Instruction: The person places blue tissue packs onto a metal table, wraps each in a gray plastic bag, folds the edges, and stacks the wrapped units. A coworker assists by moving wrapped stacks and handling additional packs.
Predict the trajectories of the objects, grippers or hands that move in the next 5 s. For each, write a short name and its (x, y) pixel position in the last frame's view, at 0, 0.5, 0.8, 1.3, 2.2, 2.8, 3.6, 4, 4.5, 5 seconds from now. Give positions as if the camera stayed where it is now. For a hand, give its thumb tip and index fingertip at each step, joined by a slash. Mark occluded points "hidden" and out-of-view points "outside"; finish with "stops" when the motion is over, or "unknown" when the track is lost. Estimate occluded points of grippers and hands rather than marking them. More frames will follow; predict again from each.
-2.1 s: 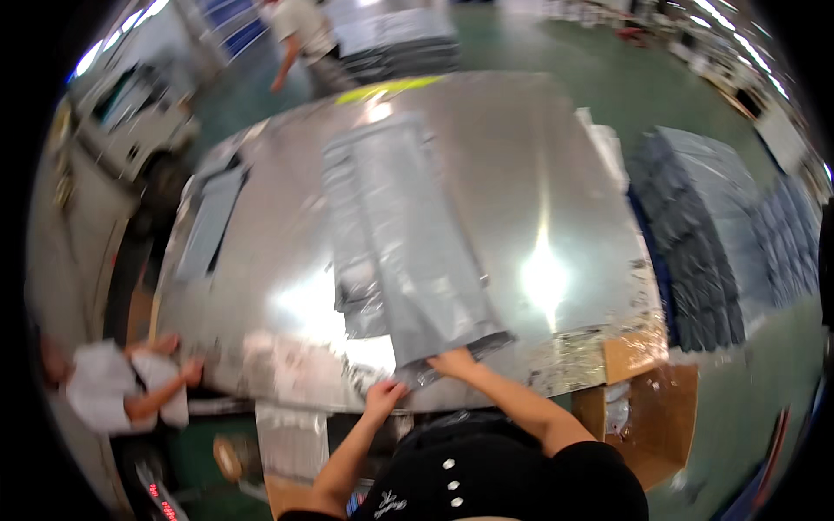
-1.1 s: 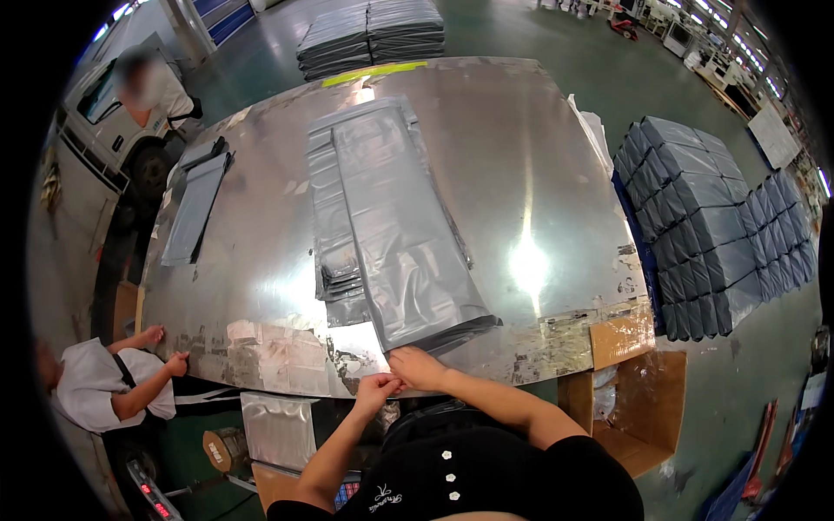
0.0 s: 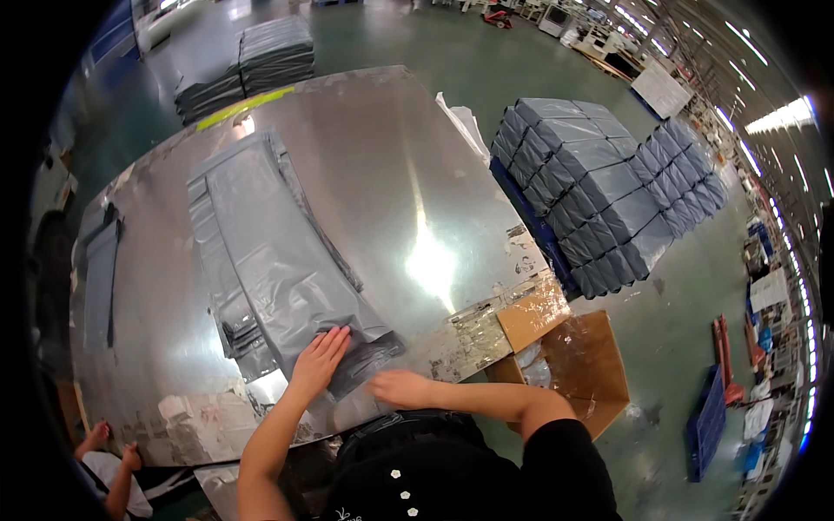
gray plastic mailer bag: (280, 254) (257, 274) (224, 285) (213, 304) (204, 287) (240, 234) (316, 199) stops
left hand: (338, 359)/(348, 338) (331, 365)/(343, 344) (335, 361)/(346, 343) (331, 364)/(342, 345) (285, 363)/(282, 364) (280, 343)/(283, 343) (375, 293)/(380, 301) (343, 398)/(347, 416) (340, 393)/(347, 408) (337, 394)/(345, 407)
right hand: (385, 396)/(379, 390) (372, 375)/(362, 366) (370, 372)/(362, 366) (368, 372)/(351, 357) (384, 337)/(381, 313) (358, 273)/(355, 279) (436, 269)/(434, 248) (426, 233)/(433, 207) (381, 303)/(382, 283) (381, 300)/(381, 282)

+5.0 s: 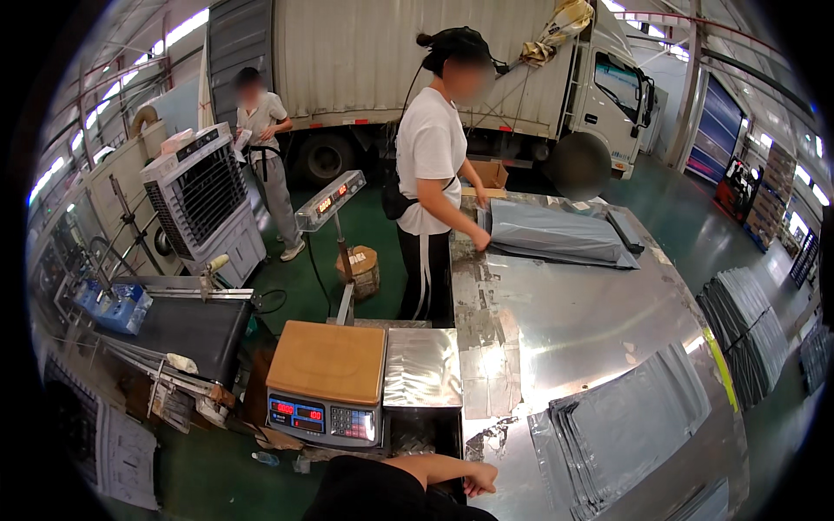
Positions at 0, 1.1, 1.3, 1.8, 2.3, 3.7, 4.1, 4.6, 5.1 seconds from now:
blue Manhua tissue pack: (115, 306) (115, 306) (115, 306) (115, 306) (115, 306) (371, 345) (525, 376) (595, 439) outside
gray plastic mailer bag: hidden hidden hidden hidden hidden (629, 419) (629, 419) (629, 419) (651, 411)
left hand: (491, 490)/(477, 493) (492, 494)/(470, 496) (495, 493)/(471, 495) (494, 491)/(471, 495) (498, 492)/(474, 495) (248, 318)/(259, 319) (449, 466)/(447, 454) (527, 452)/(536, 445) (591, 427)/(596, 426)
right hand: outside outside outside outside outside (576, 506)/(589, 501) (558, 412)/(547, 407) (604, 474)/(594, 467) outside

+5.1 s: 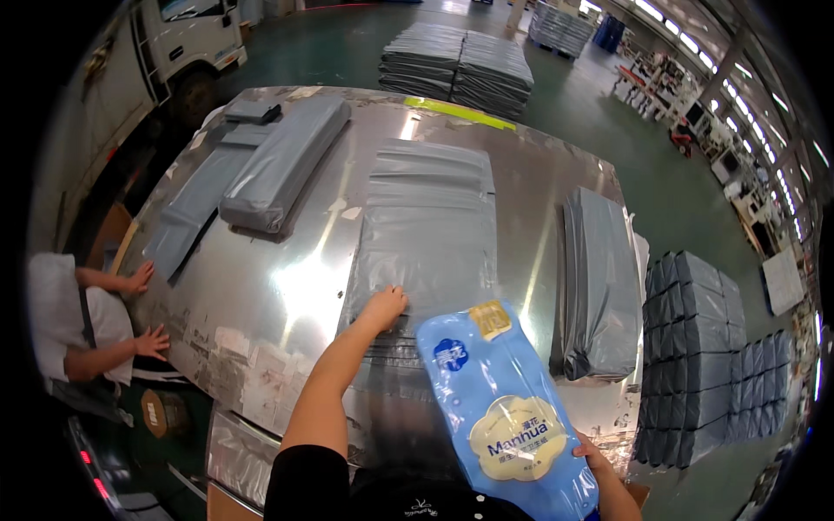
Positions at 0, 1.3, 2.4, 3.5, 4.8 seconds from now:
blue Manhua tissue pack: (506, 417) (452, 294) hidden hidden hidden
gray plastic mailer bag: (427, 234) (423, 194) (476, 308) (457, 320) (465, 306)
left hand: (395, 309)/(398, 302) (377, 235)/(379, 229) (406, 422)/(399, 422) (384, 441)/(389, 441) (420, 412)/(446, 402)
right hand: (575, 453)/(558, 428) (467, 239)/(468, 234) (512, 444)/(515, 444) (389, 441)/(391, 437) (443, 441)/(442, 433)

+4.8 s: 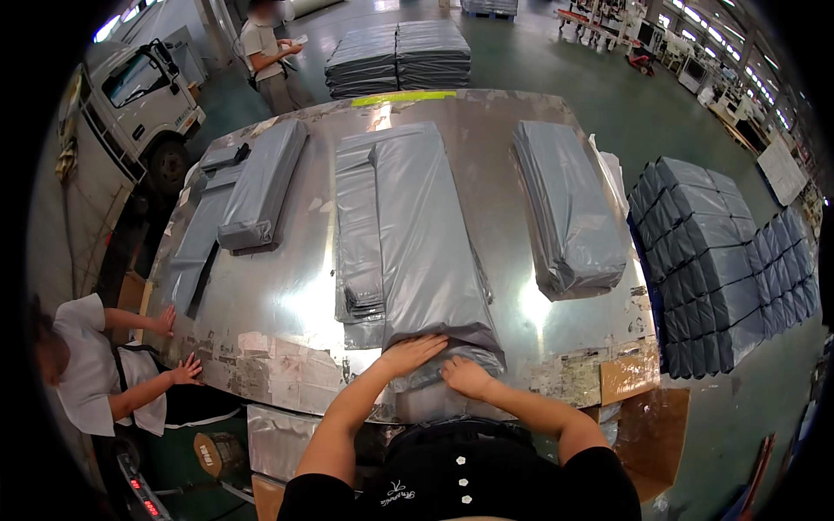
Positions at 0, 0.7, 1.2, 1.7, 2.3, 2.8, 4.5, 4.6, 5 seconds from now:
gray plastic mailer bag: (430, 247) (427, 246) (425, 238) (421, 235) (424, 234) (432, 225) (575, 182) stops
left hand: (423, 358)/(444, 342) (432, 360)/(443, 336) (433, 352)/(438, 336) (385, 345)/(382, 337) (374, 337)/(368, 341) (394, 307)/(399, 306) (540, 280)/(532, 286) (527, 291)/(519, 300) (415, 392)/(411, 410)
right hand: (452, 381)/(450, 374) (458, 378)/(453, 367) (460, 353)/(450, 344) (454, 317)/(465, 294) (514, 318)/(517, 316) (480, 276)/(480, 274) (583, 299)/(586, 302) (565, 310)/(568, 312) (490, 337)/(490, 327)

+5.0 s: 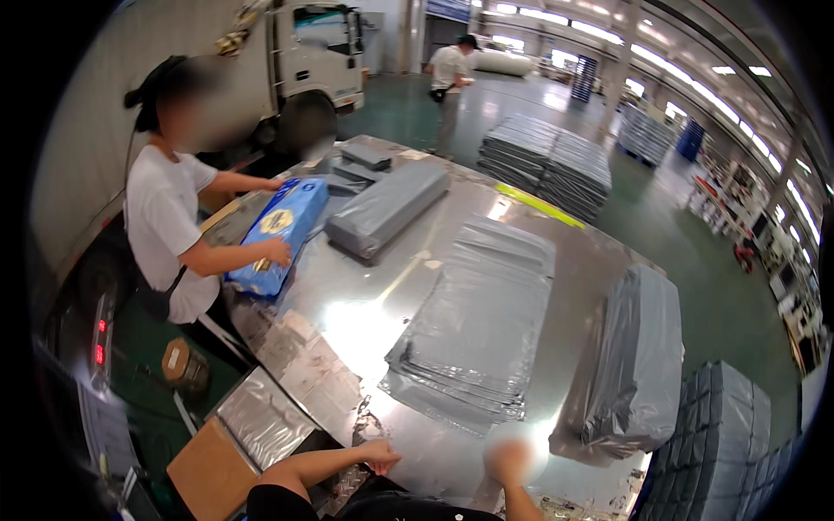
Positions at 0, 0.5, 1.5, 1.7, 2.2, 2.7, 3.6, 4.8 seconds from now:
blue Manhua tissue pack: hidden hidden (153, 507) (173, 494) (206, 454) (227, 426) (308, 417) (536, 448)
gray plastic mailer bag: (476, 317) (476, 317) (476, 317) (476, 317) hidden hidden hidden (485, 301)
left hand: (407, 455)/(392, 466) (402, 450)/(393, 467) (167, 456)/(172, 457) (141, 497)/(138, 499) outside (162, 484)/(168, 479) (343, 417)/(338, 420) (437, 358)/(439, 347)
right hand: (497, 449)/(502, 441) (511, 440)/(520, 435) (448, 434)/(458, 428) (455, 433)/(466, 429) (458, 429)/(468, 427) (444, 443)/(455, 442) (335, 391)/(330, 397) (581, 486)/(579, 465)

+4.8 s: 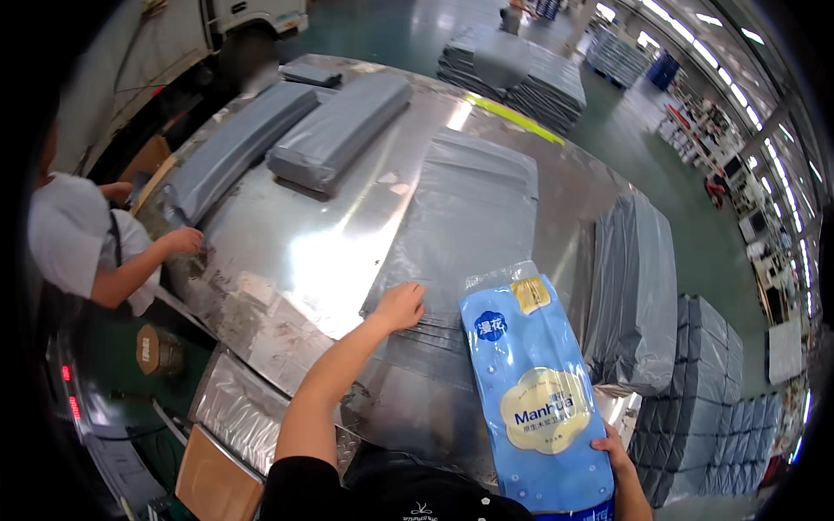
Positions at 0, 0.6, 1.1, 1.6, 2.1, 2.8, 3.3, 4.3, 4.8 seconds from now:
blue Manhua tissue pack: (537, 397) (463, 397) (469, 311) (456, 311) hidden hidden hidden hidden hidden
gray plastic mailer bag: (463, 228) (480, 220) (490, 175) (477, 180) (483, 291) (490, 306) (488, 317) (469, 335) (485, 316)
left hand: (418, 304)/(419, 291) (414, 264)/(407, 260) (425, 224)/(425, 220) (418, 238)/(413, 234) (390, 415)/(392, 409) (415, 413)/(397, 400) (404, 403)/(395, 406) (371, 414)/(374, 402) (415, 393)/(419, 389)
right hand: (593, 445)/(585, 418) (544, 425)/(522, 410) (515, 339)/(522, 324) (499, 258)/(498, 253) (487, 424)/(489, 423) (492, 428)/(497, 421) (449, 382)/(452, 371) outside (439, 436)/(437, 422)

